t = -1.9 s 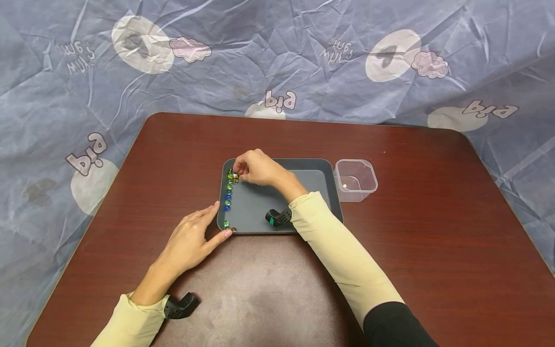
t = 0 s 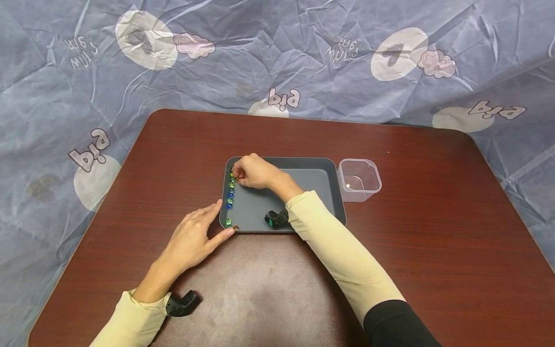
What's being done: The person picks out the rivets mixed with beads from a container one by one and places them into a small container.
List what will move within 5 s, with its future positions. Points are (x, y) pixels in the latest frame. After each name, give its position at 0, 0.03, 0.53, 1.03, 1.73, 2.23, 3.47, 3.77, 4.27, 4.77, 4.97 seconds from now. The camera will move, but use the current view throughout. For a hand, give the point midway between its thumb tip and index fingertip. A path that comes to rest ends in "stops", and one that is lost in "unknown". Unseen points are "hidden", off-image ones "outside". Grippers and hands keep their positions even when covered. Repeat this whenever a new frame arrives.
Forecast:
small metal rivet: hidden hidden hidden hidden (247, 173) (253, 173) (265, 170) (269, 170) (279, 166) (288, 164) (291, 164)
right hand: (245, 180) (245, 180) (244, 178) (246, 175) (254, 173) (258, 172) (271, 169) (274, 169) (285, 166) (294, 164) (297, 164)

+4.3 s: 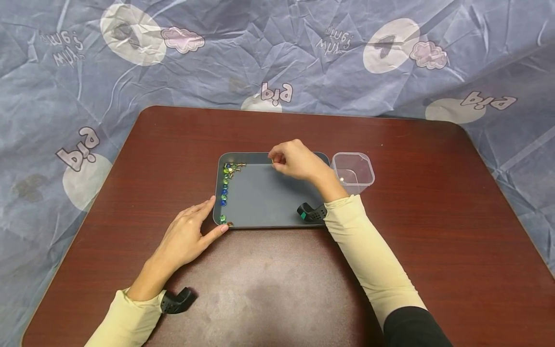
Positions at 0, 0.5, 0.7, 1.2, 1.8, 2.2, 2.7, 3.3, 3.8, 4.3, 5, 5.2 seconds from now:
small metal rivet: (272, 162) (281, 159) (284, 159) (290, 158) (297, 156) (303, 155) (310, 154) (321, 152) (331, 153) (340, 155) (346, 160) (347, 162)
right hand: (278, 161) (287, 160) (290, 159) (295, 158) (303, 157) (308, 156) (316, 156) (326, 154) (336, 155) (346, 157) (355, 161) (356, 163)

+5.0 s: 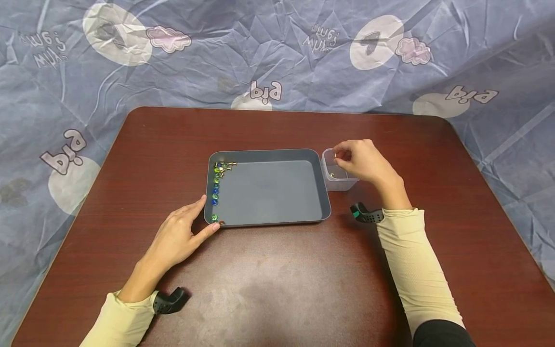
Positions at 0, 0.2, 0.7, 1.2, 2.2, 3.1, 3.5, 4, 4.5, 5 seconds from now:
right hand: (343, 157) (344, 159) (346, 161) (344, 160) (339, 154) (324, 153) (319, 152) (314, 153) (308, 153) (297, 155)

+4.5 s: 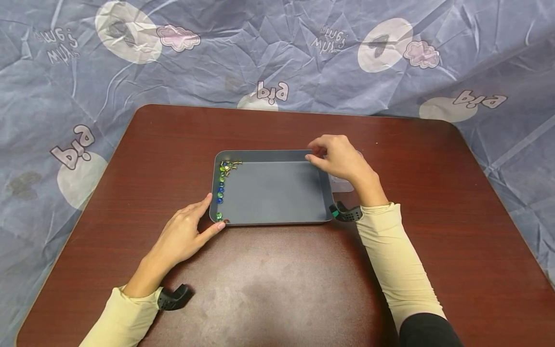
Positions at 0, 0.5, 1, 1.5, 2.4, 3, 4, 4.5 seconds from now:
right hand: (314, 154) (304, 155) (299, 157) (294, 157) (286, 157) (282, 159) (275, 158) (270, 159)

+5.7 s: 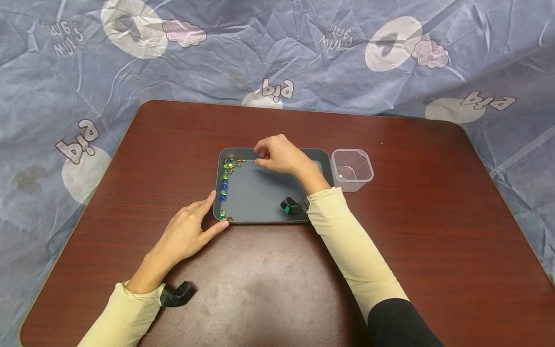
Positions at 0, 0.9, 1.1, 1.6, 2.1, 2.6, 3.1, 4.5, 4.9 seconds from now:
right hand: (261, 157) (253, 157) (250, 157) (244, 162) (240, 166) (238, 171) (235, 171) (242, 170) (245, 168)

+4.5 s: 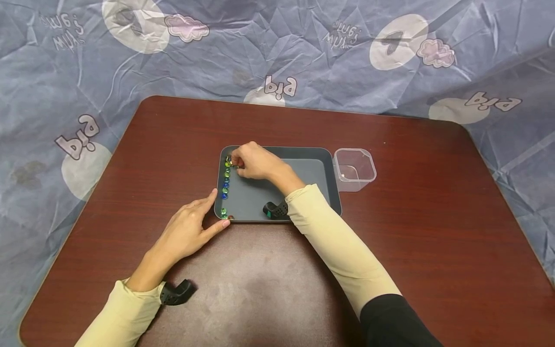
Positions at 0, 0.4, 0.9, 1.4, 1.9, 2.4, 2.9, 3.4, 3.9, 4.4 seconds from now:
small metal rivet: hidden hidden hidden (250, 165) (255, 164) (260, 163) (267, 162) (274, 161) (282, 161) (290, 162)
right hand: (244, 168) (247, 167) (251, 165) (256, 164) (261, 164) (266, 164) (272, 162) (280, 161) (290, 162) (296, 164)

